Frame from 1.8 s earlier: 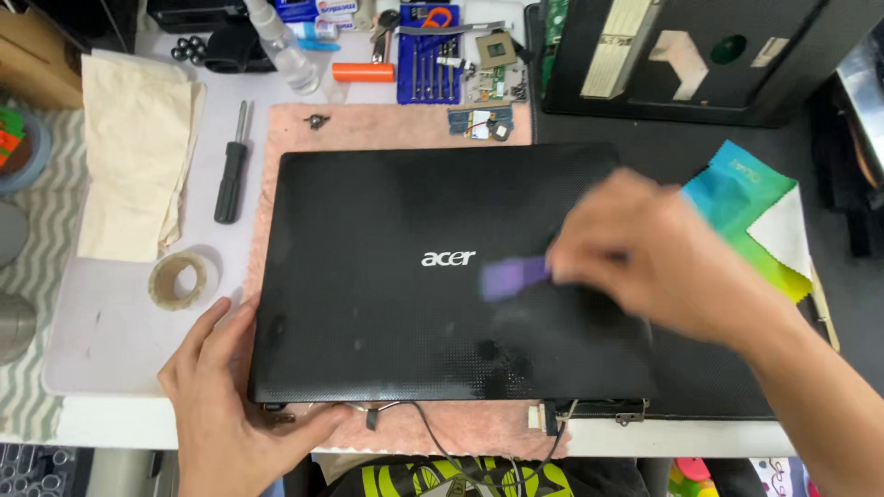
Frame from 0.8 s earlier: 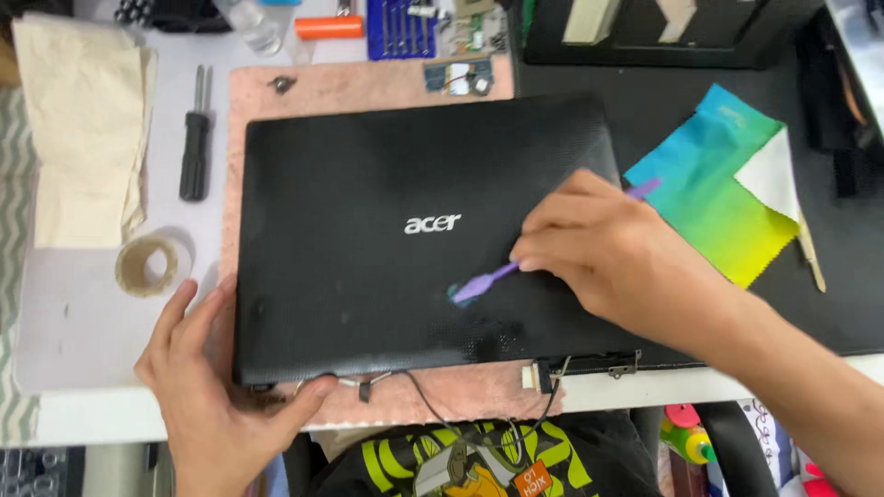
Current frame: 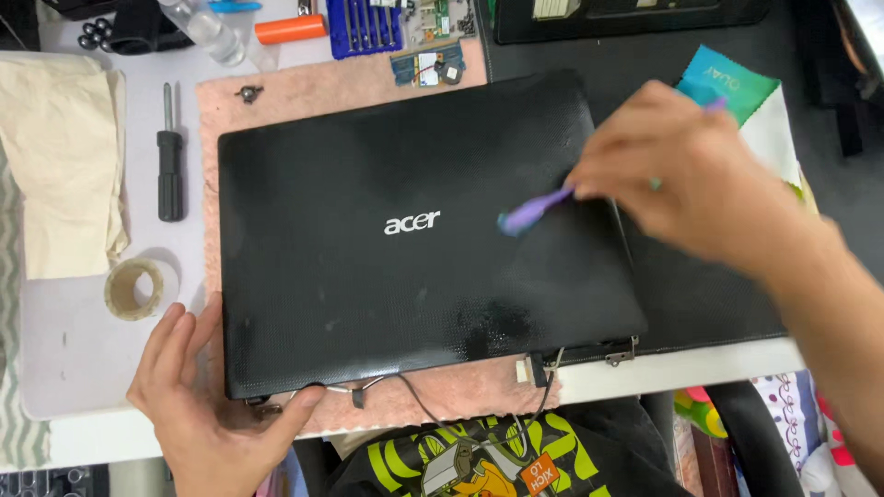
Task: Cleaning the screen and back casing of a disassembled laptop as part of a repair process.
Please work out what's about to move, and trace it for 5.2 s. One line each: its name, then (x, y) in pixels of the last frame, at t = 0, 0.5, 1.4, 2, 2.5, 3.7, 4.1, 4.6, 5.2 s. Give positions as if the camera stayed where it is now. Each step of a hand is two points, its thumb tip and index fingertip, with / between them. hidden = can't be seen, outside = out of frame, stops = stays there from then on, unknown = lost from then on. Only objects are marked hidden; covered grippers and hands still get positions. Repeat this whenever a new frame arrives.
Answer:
purple toothbrush: (608, 168) (601, 199) (599, 278) (671, 318) (678, 336) (685, 244) (698, 142) (668, 119) (641, 80)
left hand: (319, 388)/(178, 322) (320, 392)/(182, 324) (318, 391)/(182, 322) (312, 390)/(179, 315) (315, 385)/(177, 316) (321, 374)/(179, 317) (319, 373)/(175, 315) (313, 368)/(180, 314) (189, 387)/(193, 337)
right hand: (584, 185)/(566, 210) (573, 210)/(569, 225) (604, 268)/(578, 289) (642, 315)/(637, 314) (665, 335)/(639, 335) (667, 239)/(656, 245) (665, 176)/(650, 184) (631, 141)/(620, 153) (602, 97)/(594, 110)

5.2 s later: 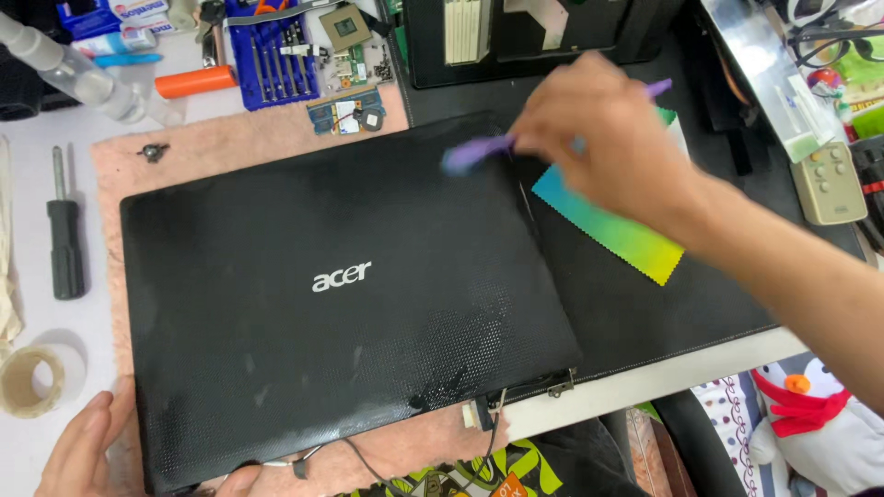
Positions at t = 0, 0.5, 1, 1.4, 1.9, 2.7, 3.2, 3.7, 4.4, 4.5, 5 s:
purple toothbrush: (552, 127) (490, 123) (491, 99) (493, 100) (570, 92) (604, 248) (423, 385) outside outside outside (255, 106)
left hand: (110, 481)/(112, 421) (254, 448)/(79, 417) (223, 434)/(120, 404) (160, 406)/(125, 400) (151, 405)/(121, 396) (253, 459)/(120, 391) (223, 482)/(77, 421) outside/(41, 438) (129, 493)/(48, 432) (132, 491)/(52, 430) (173, 466)/(73, 415)
right hand: (520, 143)/(514, 154) (461, 124)/(451, 130) (462, 111)/(441, 100) (464, 109)/(445, 100) (540, 108)/(529, 94) (581, 267)/(560, 265) (390, 393)/(380, 406) outside outside outside (242, 128)/(230, 106)

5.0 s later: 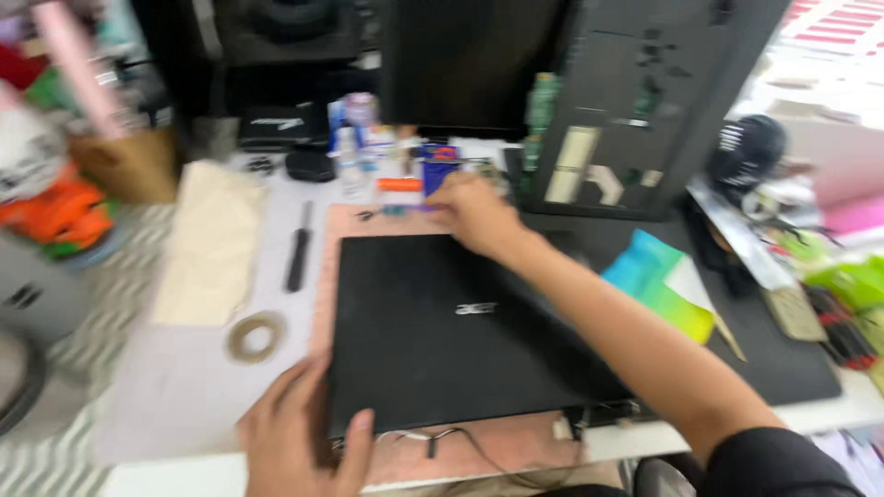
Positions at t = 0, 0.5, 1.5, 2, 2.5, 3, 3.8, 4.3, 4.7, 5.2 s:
purple toothbrush: (435, 207) (448, 219) stops
blue-green-yellow microfiber cloth with white back: (663, 284) (668, 290) (615, 350) (576, 354) (578, 352) (508, 359) (333, 330) (353, 276) (373, 386) (443, 335)
left hand: (366, 417)/(322, 358) (361, 408)/(315, 357) (361, 430)/(327, 363) (326, 438)/(317, 370) (304, 464)/(311, 396) (262, 473)/(276, 394) (222, 445)/(232, 402) (269, 448)/(268, 398) (273, 446)/(270, 387) (312, 428)/(314, 394)
right hand: (428, 217)/(424, 204) (665, 302)/(669, 283) (615, 390)/(613, 361) (565, 397)/(549, 322) (582, 395)/(553, 331) (511, 428)/(466, 370) (321, 369)/(286, 329) (330, 299)/(311, 260) (343, 462)/(301, 425) (430, 371)/(389, 335)

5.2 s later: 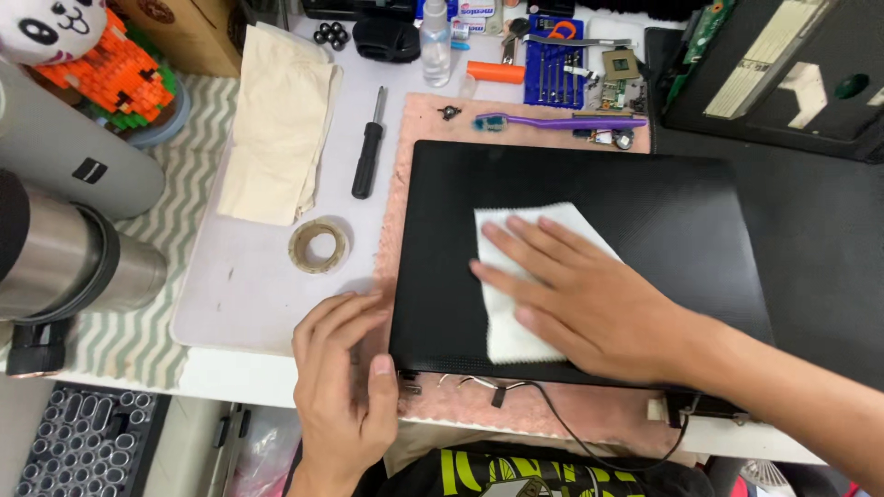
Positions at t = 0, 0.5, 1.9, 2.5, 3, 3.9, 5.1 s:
blue-green-yellow microfiber cloth with white back: (546, 282) (503, 197) (771, 296) (613, 329) (461, 335) (778, 332) (628, 321)
left hand: (378, 358)/(382, 318) (460, 366)/(403, 305) (458, 365)/(399, 307) (422, 455)/(357, 295) (325, 467)/(324, 291) (380, 469)/(374, 318) (580, 257)/(568, 254)
right hand: (517, 314)/(471, 263) (475, 216)/(449, 165) (747, 322)/(724, 242) (560, 358)/(524, 291) (378, 438)/(361, 301) (753, 366)/(727, 292) (743, 304)/(654, 272)

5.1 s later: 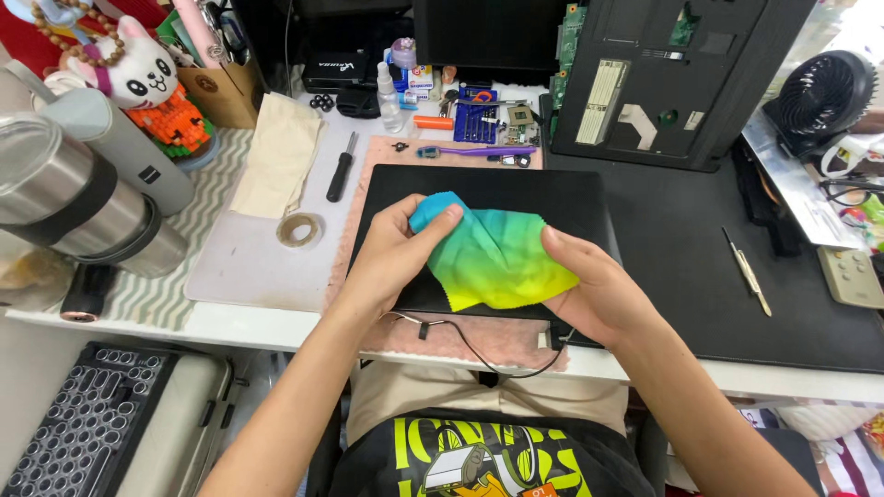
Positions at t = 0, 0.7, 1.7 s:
blue-green-yellow microfiber cloth with white back: (493, 254) (481, 226) (474, 229)
left hand: (456, 209)/(454, 214) (429, 188)/(437, 188) (402, 191)/(445, 199)
right hand: (550, 228)/(510, 223) (535, 224)/(518, 189) (538, 215)/(516, 175)

